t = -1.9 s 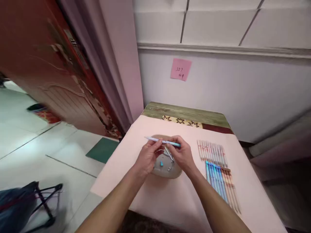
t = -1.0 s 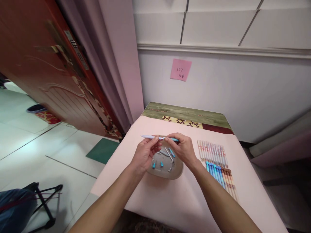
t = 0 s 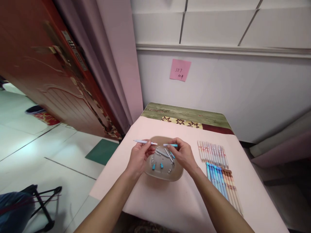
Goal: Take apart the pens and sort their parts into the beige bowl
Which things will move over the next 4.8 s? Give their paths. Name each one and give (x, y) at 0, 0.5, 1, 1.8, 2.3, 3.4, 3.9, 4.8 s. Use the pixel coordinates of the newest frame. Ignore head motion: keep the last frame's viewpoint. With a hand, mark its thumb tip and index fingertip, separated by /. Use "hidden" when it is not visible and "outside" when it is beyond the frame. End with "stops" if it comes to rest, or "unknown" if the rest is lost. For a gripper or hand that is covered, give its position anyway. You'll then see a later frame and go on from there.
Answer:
light blue pen: (143, 142) (148, 146) (145, 145) (142, 148) (148, 150) (150, 153) (151, 153) (152, 145)
blue pen upper section: (171, 146) (172, 149) (173, 153) (171, 154) (170, 155) (168, 153) (170, 151) (167, 150)
left hand: (152, 142)/(151, 141) (156, 147)/(153, 147) (150, 144)/(151, 145) (144, 146)/(147, 147) (149, 149)/(152, 150) (159, 154)/(158, 154) (161, 153)/(160, 153) (164, 148)/(161, 148)
right hand: (168, 146)/(169, 146) (169, 152)/(168, 152) (169, 152)/(167, 147) (160, 167)/(159, 166) (164, 158)/(164, 161) (163, 155)/(160, 152) (164, 152)/(162, 152) (168, 150)/(167, 152)

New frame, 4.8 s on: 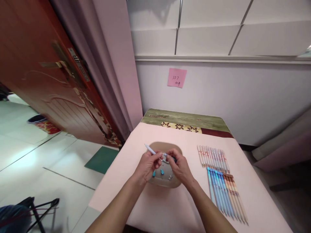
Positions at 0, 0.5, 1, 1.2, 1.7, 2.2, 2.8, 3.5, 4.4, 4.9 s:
light blue pen: (152, 151) (151, 150) (147, 155) (147, 156) (138, 156) (140, 157) (147, 159) (141, 156) (143, 156) (154, 161)
blue pen upper section: (167, 156) (165, 155) (164, 151) (159, 153) (149, 153) (151, 155) (157, 158) (152, 155) (163, 154) (164, 166)
left hand: (164, 153)/(160, 153) (163, 151)/(160, 153) (159, 158)/(159, 154) (158, 159)/(158, 155) (151, 159)/(149, 156) (153, 161)/(151, 157) (160, 163)/(158, 160) (154, 161)/(152, 157) (153, 158)/(155, 157) (152, 155)/(152, 157)
right hand: (167, 156)/(167, 158) (167, 155)/(164, 157) (165, 152)/(163, 146) (159, 154)/(155, 152) (158, 160)/(159, 162) (159, 165)/(159, 165) (160, 152)/(160, 155) (164, 149)/(162, 150) (161, 159)/(160, 157) (163, 168)/(161, 165)

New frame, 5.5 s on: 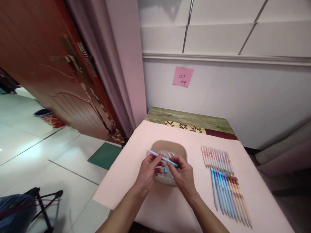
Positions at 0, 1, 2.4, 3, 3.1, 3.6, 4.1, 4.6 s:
light blue pen: (162, 158) (161, 158) (158, 174) (171, 167) (171, 165) (185, 157) (200, 155) (177, 181)
blue pen upper section: (172, 162) (169, 162) (157, 159) (166, 157) (166, 155) (177, 146) (192, 141) (171, 171)
small blue pen cap: (166, 171) (166, 171) (166, 171) (166, 171) (166, 171) (166, 171) (165, 165) (164, 157)
left hand: (163, 155)/(163, 156) (162, 157)/(163, 158) (161, 169)/(160, 166) (174, 165)/(172, 162) (174, 162)/(172, 159) (176, 158)/(174, 149) (169, 171)/(170, 173) (165, 159)/(165, 156)
right hand: (169, 162)/(169, 161) (171, 158)/(168, 165) (157, 180)/(162, 175) (170, 172)/(167, 167) (170, 170)/(169, 166) (183, 157)/(179, 161) (197, 152)/(192, 149) (179, 184)/(176, 183)

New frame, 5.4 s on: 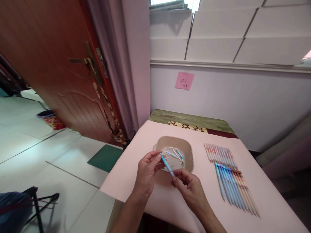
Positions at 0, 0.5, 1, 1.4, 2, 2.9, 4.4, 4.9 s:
light blue pen: (169, 169) (163, 176) (215, 168) (217, 169) (220, 175) hidden hidden hidden
blue pen upper section: (166, 163) (162, 170) (213, 163) (215, 165) hidden hidden hidden hidden
small blue pen cap: (162, 156) (159, 162) (212, 160) (214, 161) hidden hidden hidden hidden
pale blue pen barrel: hidden (170, 153) (170, 153) (170, 153) (170, 153) hidden (181, 133) (180, 134)
white pen refill: (176, 154) (176, 154) (176, 154) (176, 154) (176, 154) (176, 154) (176, 154) (173, 147)
left hand: (162, 155)/(161, 153) (162, 164)/(160, 161) (157, 171)/(156, 167) (160, 173)/(158, 168) (166, 172)/(172, 171) (163, 152)/(165, 152) (158, 147)/(160, 149) (170, 152)/(171, 154)
right hand: (172, 178)/(171, 179) (165, 182)/(166, 183) (214, 174)/(215, 176) (219, 175)/(220, 178) (189, 149)/(188, 150) (188, 136)/(187, 139) (183, 136)/(182, 136) (182, 137)/(180, 137)

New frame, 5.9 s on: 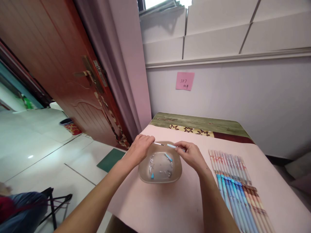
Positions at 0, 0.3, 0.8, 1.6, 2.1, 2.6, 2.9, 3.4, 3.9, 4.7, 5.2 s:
small blue pen cap: (153, 175) (153, 175) (153, 175) (153, 175) (153, 175) (153, 175) (153, 175) (153, 175) (153, 175) (153, 175) (152, 168)
pale blue pen barrel: (173, 147) (171, 148) (172, 147) (172, 144) (182, 141) (173, 146) (168, 149) (179, 144) (181, 143) (177, 145) (179, 144)
blue pen upper section: (168, 157) (168, 157) (168, 157) (168, 157) (163, 153) (158, 149) (157, 152) (169, 147) (173, 145) (168, 147) (170, 145)
left hand: (149, 144)/(153, 147) (150, 144)/(155, 147) (150, 142)/(155, 145) (157, 136)/(161, 131) (168, 156)/(171, 158) (161, 154)/(159, 153) (161, 157)/(155, 153) (153, 160)/(155, 160) (148, 160)/(150, 162) (151, 159)/(153, 159) (154, 167)/(158, 165)
right hand: (178, 149)/(174, 148) (177, 150)/(172, 148) (178, 150)/(173, 148) (173, 149)/(173, 148) (180, 143)/(180, 140) (166, 148)/(167, 150) (158, 154)/(159, 153) (169, 147)/(171, 148) (171, 144)/(174, 147) (168, 148)/(169, 150) (169, 146)/(170, 148)

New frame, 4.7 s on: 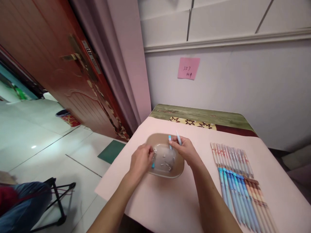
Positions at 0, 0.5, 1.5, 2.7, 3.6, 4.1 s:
small blue pen cap: (153, 166) (152, 161) (150, 149) (151, 146) (138, 147) (155, 143)
pale blue pen barrel: (179, 139) (181, 138) (174, 143) (168, 144) (162, 144) (175, 136)
blue pen upper section: (170, 142) (172, 141) (164, 147) (156, 152) (144, 150) (154, 145)
left hand: (151, 153)/(153, 153) (155, 161)/(159, 159) (152, 149)/(151, 149) (155, 146)/(156, 147) (146, 150)/(145, 147) (156, 151)/(156, 150)
right hand: (170, 142)/(171, 144) (171, 140)/(172, 142) (164, 148)/(164, 147) (159, 149)/(160, 148) (162, 148)/(163, 148) (173, 140)/(173, 142)

